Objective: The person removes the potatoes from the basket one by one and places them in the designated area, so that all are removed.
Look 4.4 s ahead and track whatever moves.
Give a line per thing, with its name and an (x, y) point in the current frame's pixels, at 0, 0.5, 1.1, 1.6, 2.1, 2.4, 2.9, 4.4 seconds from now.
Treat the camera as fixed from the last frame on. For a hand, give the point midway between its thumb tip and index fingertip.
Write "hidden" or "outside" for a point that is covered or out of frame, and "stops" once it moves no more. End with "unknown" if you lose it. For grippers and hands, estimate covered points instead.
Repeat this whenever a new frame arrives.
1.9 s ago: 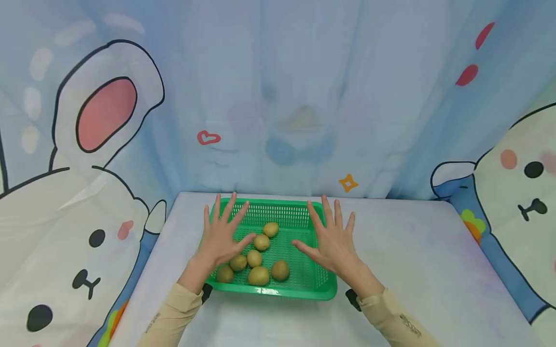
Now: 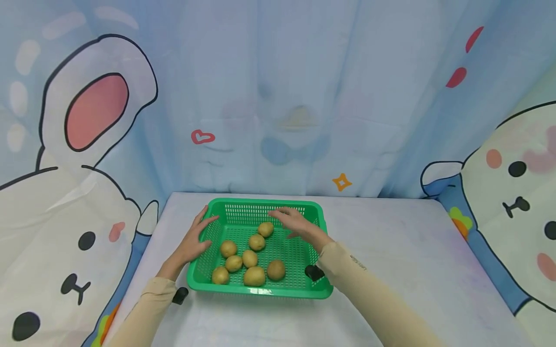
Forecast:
small yellow potato: (265, 229) (265, 229) (263, 230) (262, 229) (269, 215) (293, 205) (336, 212) (356, 235)
right hand: (288, 210) (280, 218) (280, 223) (277, 220) (286, 209) (309, 199) (351, 206) (369, 212)

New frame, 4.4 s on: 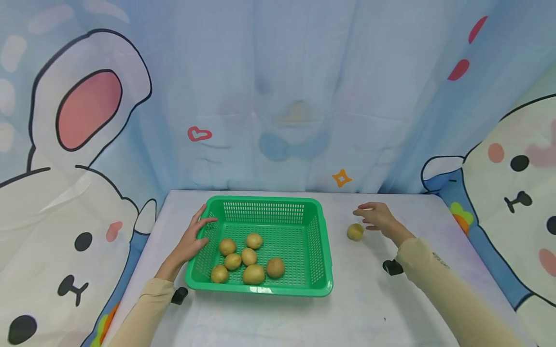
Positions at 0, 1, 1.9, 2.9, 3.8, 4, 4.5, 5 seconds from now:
brown potato: (275, 268) (275, 268) (275, 268) (276, 253) (350, 211) (363, 217) (378, 230) (376, 240)
right hand: (368, 209) (295, 217) (285, 251) (288, 241) (362, 202) (377, 208) (392, 222) (393, 232)

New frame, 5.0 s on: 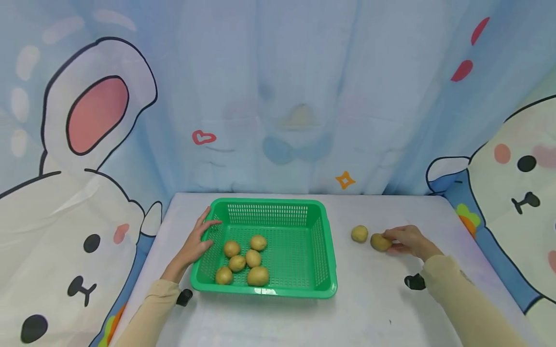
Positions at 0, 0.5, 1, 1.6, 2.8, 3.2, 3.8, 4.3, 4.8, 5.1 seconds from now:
small oval yellow potato: (253, 258) (253, 258) (253, 258) (253, 258) (253, 258) (253, 258) (252, 259) (256, 253) (288, 229) (317, 219)
right hand: (398, 233) (396, 222) (358, 203) (301, 215) (268, 248) (271, 251) (269, 252) (272, 245) (303, 223) (333, 215)

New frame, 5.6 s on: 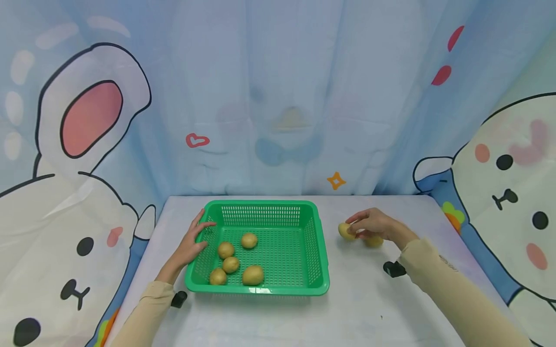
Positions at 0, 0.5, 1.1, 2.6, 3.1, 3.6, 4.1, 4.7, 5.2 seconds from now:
small oval yellow potato: (347, 230) (352, 248) (354, 258) hidden (355, 259) stops
large oblong yellow potato: (253, 276) (253, 276) (253, 276) (253, 276) (253, 276) (253, 277) (253, 276) (283, 237) (327, 223)
right hand: (359, 226) (365, 242) (367, 251) (282, 219) (267, 251) (263, 268) (264, 267) (295, 230) (340, 214)

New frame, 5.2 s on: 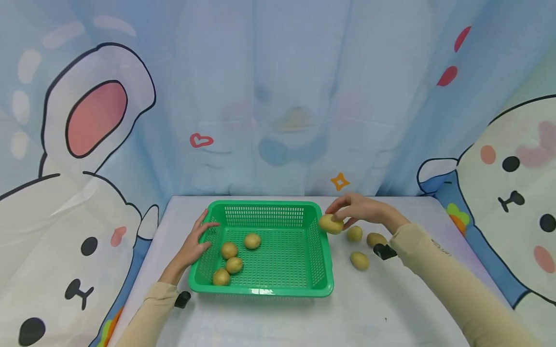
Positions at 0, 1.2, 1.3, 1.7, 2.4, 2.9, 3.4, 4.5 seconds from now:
large oblong yellow potato: (331, 224) (384, 267) stops
right hand: (344, 215) (394, 255) (393, 256) (396, 253) (373, 227) (329, 207) (286, 219) (266, 233)

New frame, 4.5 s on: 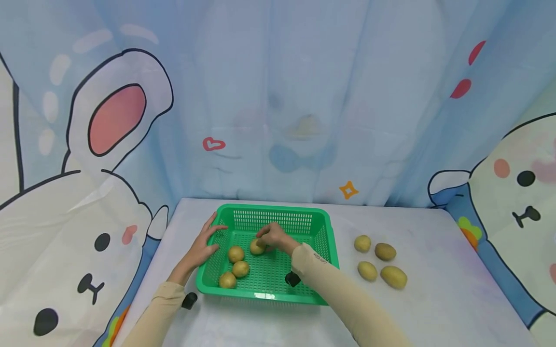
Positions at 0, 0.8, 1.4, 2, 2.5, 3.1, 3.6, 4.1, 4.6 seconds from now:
round yellow potato: (257, 247) (252, 249) (273, 236) (343, 233) (382, 254) (405, 266) (418, 277) stops
right hand: (273, 238) (268, 241) (288, 230) (357, 226) (395, 248) (419, 258) (429, 268) (430, 270) (415, 240)

